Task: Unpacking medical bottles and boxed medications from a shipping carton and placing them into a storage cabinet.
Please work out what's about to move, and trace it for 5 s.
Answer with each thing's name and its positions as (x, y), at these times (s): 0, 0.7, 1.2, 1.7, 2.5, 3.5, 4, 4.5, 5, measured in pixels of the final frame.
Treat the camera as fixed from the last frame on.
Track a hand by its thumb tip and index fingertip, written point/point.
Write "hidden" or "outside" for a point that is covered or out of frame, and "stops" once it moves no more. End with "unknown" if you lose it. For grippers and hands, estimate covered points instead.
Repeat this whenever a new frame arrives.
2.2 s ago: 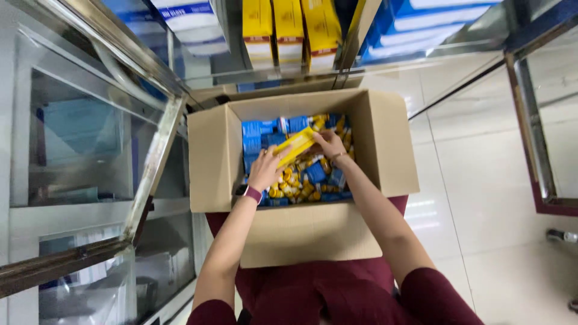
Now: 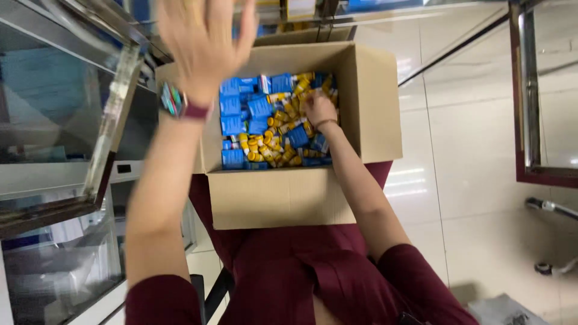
yellow medicine box: (303, 8) (303, 8) (303, 8) (273, 27) (261, 137) (252, 123) (250, 117) (250, 117) (245, 119)
small yellow bottle with white cap: hidden hidden hidden hidden hidden hidden (309, 104) (305, 106) (296, 106)
right hand: (303, 102)/(309, 99) (287, 74)/(292, 59) (303, 31)/(299, 22) (297, 26)/(296, 21) (248, 119)/(255, 112) (276, 125)/(282, 112) (311, 94)/(314, 101) (299, 113)/(311, 109) (275, 113)/(276, 113)

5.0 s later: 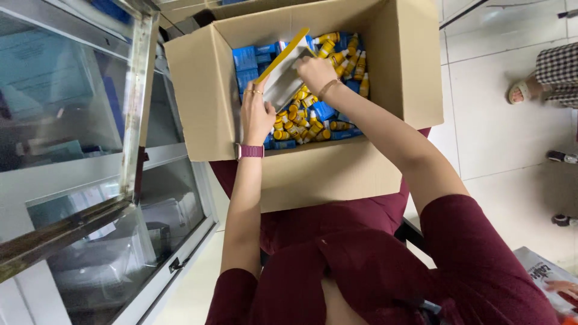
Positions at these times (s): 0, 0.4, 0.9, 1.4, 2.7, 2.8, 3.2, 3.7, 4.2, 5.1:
small yellow bottle with white cap: (324, 61) (317, 61) (306, 61) (306, 61) (306, 61) (306, 61) (306, 61) (306, 61) hidden hidden
right hand: (302, 69)/(302, 68) (305, 54)/(308, 44) (331, 82)/(349, 53) (349, 71)/(351, 65) (308, 59)/(313, 55) (310, 56)/(320, 56) (327, 88)/(341, 86) (329, 103)/(332, 96) (300, 64)/(300, 58) (308, 90)/(322, 70)

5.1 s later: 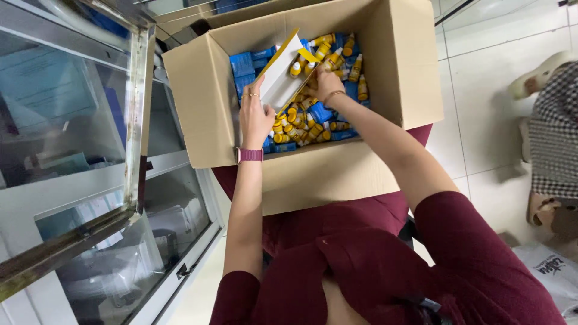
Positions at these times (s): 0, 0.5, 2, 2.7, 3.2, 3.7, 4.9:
small yellow bottle with white cap: hidden (317, 86) (297, 81) stops
right hand: (307, 91)/(320, 70) (318, 108)/(318, 87) (343, 77)/(342, 71) (291, 83)/(297, 79) (335, 54)/(343, 50) (322, 87)/(348, 61) (293, 68)/(304, 73)

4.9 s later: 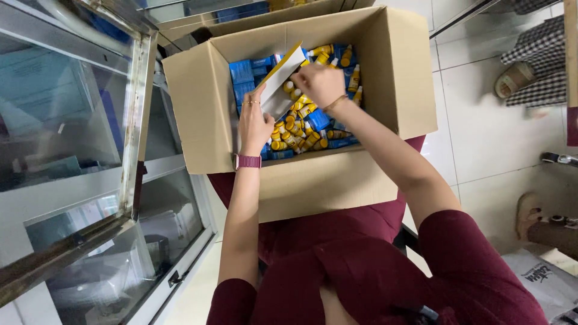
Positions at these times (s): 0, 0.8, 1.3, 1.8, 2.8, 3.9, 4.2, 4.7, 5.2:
small yellow bottle with white cap: hidden (329, 83) (284, 101) (282, 96) stops
small yellow bottle with white cap: hidden hidden hidden hidden (321, 85) (291, 103) stops
small yellow bottle with white cap: hidden hidden hidden hidden hidden hidden hidden (348, 78) (306, 96)
right hand: (294, 76)/(305, 81) (333, 77)/(336, 72) (289, 97)/(290, 93) (306, 68)/(308, 67) (317, 92)/(327, 84) (297, 90)/(310, 87) (356, 76)/(355, 64) (352, 93)/(354, 78) (312, 99)/(314, 92)

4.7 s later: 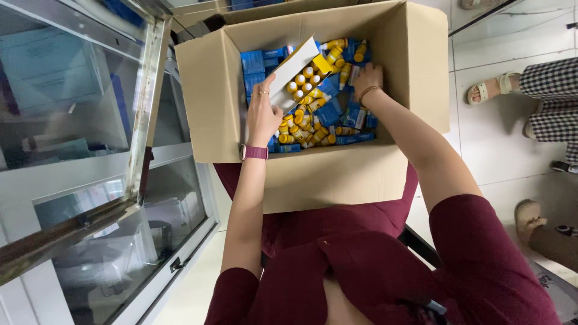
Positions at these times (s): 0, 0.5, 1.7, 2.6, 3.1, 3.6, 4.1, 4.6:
small yellow bottle with white cap: (355, 74) (313, 89) (284, 92) stops
small yellow bottle with white cap: hidden hidden hidden hidden (315, 103) (317, 101) (309, 102) (279, 100)
right hand: (359, 90)/(362, 75) (318, 92)/(321, 86) (364, 99)/(360, 87) (295, 94)/(298, 93) (330, 54)/(338, 59) (322, 98)/(328, 93) (314, 98)/(322, 96) (279, 105)/(282, 103)

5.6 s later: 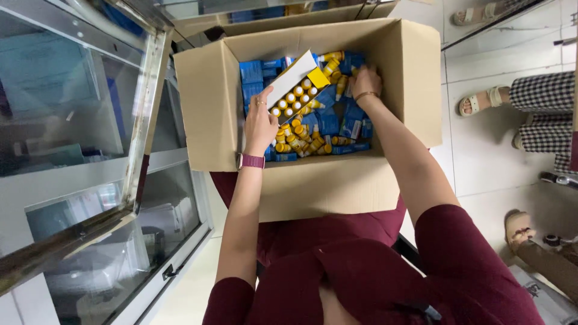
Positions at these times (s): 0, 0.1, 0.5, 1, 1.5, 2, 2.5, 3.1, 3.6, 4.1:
small yellow bottle with white cap: (353, 83) (350, 85) (348, 70) (285, 110) (282, 117) hidden hidden hidden hidden hidden
left hand: (269, 116)/(269, 87) (269, 115)/(269, 86) (269, 113)/(270, 84) (268, 114)/(271, 85) (267, 112)/(274, 89) (274, 109)/(274, 98) (283, 113)/(281, 97) (280, 114)/(281, 99) (286, 116)/(281, 104) (282, 124)/(276, 92)
right hand: (350, 79)/(356, 71) (350, 79)/(363, 72) (344, 83)/(341, 69) (283, 118)/(282, 106) (328, 70)/(333, 64) (316, 89)/(327, 71) (317, 92)/(325, 72) (318, 91)/(316, 60) (317, 89)/(317, 68) (312, 82)/(318, 67)

